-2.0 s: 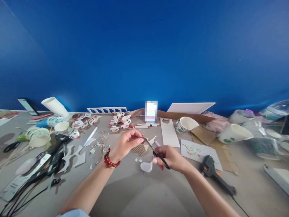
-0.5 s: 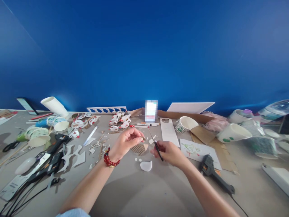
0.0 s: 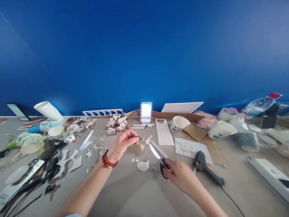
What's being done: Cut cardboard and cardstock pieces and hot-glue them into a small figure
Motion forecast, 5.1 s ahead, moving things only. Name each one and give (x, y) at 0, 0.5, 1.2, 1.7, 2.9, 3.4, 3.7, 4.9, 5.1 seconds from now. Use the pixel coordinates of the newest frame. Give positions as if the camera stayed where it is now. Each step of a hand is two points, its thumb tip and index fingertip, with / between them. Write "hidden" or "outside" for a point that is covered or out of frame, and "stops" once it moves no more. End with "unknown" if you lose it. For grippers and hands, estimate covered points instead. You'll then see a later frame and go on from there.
black-handled scissors: (160, 160) (164, 169) (166, 174) (177, 179) (168, 170) (165, 169) (161, 170) (157, 171) (157, 171)
small brown cardboard piece: (140, 139) (140, 152) (146, 172) (147, 173) (129, 166) (129, 165) stops
left hand: (139, 137)/(138, 137) (141, 150)/(141, 152) (146, 170)/(146, 171) (149, 177)/(146, 173) (127, 165)/(125, 172) (127, 165)/(128, 164) (128, 164)/(127, 167) (127, 163)/(127, 164) (126, 163)/(127, 164)
right hand: (166, 167)/(168, 172) (173, 176)/(173, 176) (169, 175)/(168, 175) (148, 172)/(153, 174) (175, 176)/(177, 176) (172, 170)/(170, 172) (167, 171)/(167, 172) (164, 173)/(161, 173) (164, 173)/(162, 173)

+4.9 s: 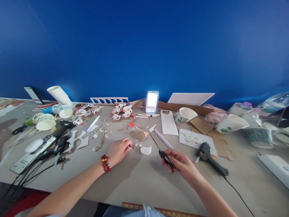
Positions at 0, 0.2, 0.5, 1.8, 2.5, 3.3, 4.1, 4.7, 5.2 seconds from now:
black-handled scissors: (160, 151) (160, 151) (160, 150) (154, 140) (158, 142) (153, 143) stops
small brown cardboard piece: (133, 147) (133, 147) (132, 147) (143, 147) (147, 133) (148, 135) stops
left hand: (130, 147)/(131, 148) (129, 146)/(130, 148) (130, 145)/(130, 149) (140, 147)/(140, 147) (145, 132)/(144, 136) (148, 133)/(146, 138) stops
right hand: (166, 155)/(164, 157) (167, 155)/(164, 156) (165, 159)/(164, 157) (147, 150)/(152, 145) (155, 152)/(158, 152) (152, 155)/(157, 155) (152, 155)/(159, 156) (151, 154)/(160, 156) (152, 157)/(159, 156)

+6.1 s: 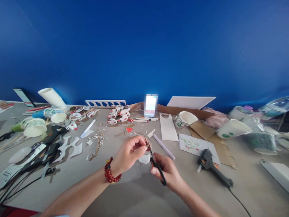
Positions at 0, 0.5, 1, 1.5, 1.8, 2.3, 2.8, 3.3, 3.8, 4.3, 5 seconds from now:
small brown cardboard piece: (148, 146) (149, 147) (145, 141) (145, 143) (145, 144) (145, 144) stops
left hand: (147, 147)/(146, 151) (148, 147)/(147, 150) (142, 138)/(143, 144) (145, 143)/(143, 146) (145, 144)/(144, 146) (145, 143)/(144, 145) (145, 140)/(146, 144) stops
right hand: (151, 171)/(158, 169) (151, 169)/(158, 168) (152, 172)/(155, 170) (152, 172)/(156, 170) (150, 172)/(157, 170) (148, 170)/(157, 168) (148, 168)/(157, 167) (148, 168)/(157, 167) (148, 167)/(158, 166) stops

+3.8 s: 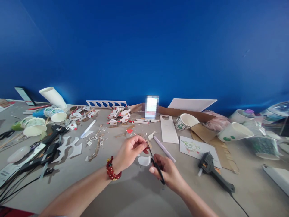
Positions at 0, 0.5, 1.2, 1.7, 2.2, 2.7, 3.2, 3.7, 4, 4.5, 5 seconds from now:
black-handled scissors: (152, 157) (152, 156) (152, 156) (152, 156) (153, 156) (152, 156) (167, 150) (167, 151) (168, 148) (155, 155) (155, 155)
small brown cardboard piece: (148, 145) (148, 145) (148, 145) (148, 144) (149, 146) (149, 145) (154, 151) (154, 154) (153, 150) (149, 142) (150, 145)
left hand: (148, 143)/(148, 147) (148, 143)/(148, 147) (148, 143)/(148, 146) (148, 142)/(148, 146) (149, 144)/(149, 147) (148, 143)/(147, 146) (153, 149)/(151, 152) (154, 153)/(152, 155) (152, 149)/(150, 152) (148, 142)/(146, 146) (149, 144)/(147, 148)
right hand: (148, 170)/(158, 168) (147, 169)/(159, 167) (147, 168)/(158, 167) (146, 167)/(159, 167) (147, 167)/(159, 167) (147, 168)/(155, 165) (154, 156)/(157, 149) (154, 157)/(158, 153) (158, 154)/(160, 150) (152, 164)/(154, 169) (152, 165)/(154, 171)

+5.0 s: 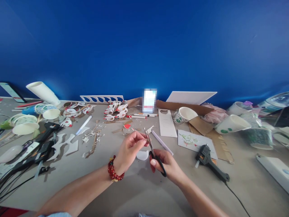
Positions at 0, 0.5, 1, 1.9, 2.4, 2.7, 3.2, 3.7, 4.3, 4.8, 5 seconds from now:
black-handled scissors: (153, 151) (153, 151) (152, 150) (153, 151) (153, 152) (152, 152) (152, 152) (152, 151) (152, 151) (163, 143) (168, 143)
small brown cardboard piece: (148, 140) (148, 140) (147, 141) (147, 141) (147, 141) (147, 141) (147, 141) (147, 141) (148, 140) (150, 142) (153, 147)
left hand: (147, 139)/(145, 144) (147, 139)/(145, 143) (146, 140)/(145, 143) (145, 139)/(145, 142) (146, 138)/(145, 140) (146, 138)/(145, 140) (147, 139)/(145, 141) (147, 138)/(145, 140) (148, 137)/(146, 140) (149, 140)/(147, 142) (152, 145)/(149, 148)
right hand: (149, 161)/(152, 166) (150, 160)/(153, 166) (149, 160)/(156, 166) (151, 162)/(153, 166) (149, 162)/(152, 165) (149, 163)/(153, 166) (149, 164)/(154, 166) (150, 162)/(156, 164) (148, 161)/(158, 163) (152, 150)/(152, 147) (156, 147)/(157, 151)

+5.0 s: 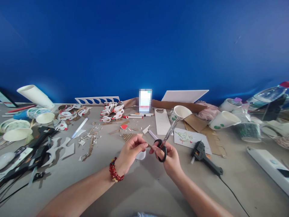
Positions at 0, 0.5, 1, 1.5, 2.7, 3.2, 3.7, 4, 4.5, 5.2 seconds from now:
black-handled scissors: (164, 142) (165, 144) (155, 147) (150, 150) stops
small brown cardboard piece: (149, 146) (150, 149) (145, 140) (144, 143) stops
left hand: (148, 144)/(146, 147) (149, 147)/(146, 148) (143, 141)/(140, 145) (143, 142)/(139, 145) (143, 142)/(141, 145) (143, 142)/(140, 145) (144, 142)/(140, 145) (143, 141)/(140, 145) (142, 141)/(139, 144) (141, 139)/(140, 141)
right hand: (152, 146)/(153, 150) (152, 149)/(153, 147) (149, 150)/(150, 157) (146, 158)/(149, 164) (147, 160)/(150, 164) (146, 158)/(154, 163) (146, 158)/(155, 162) (146, 160)/(150, 163) stops

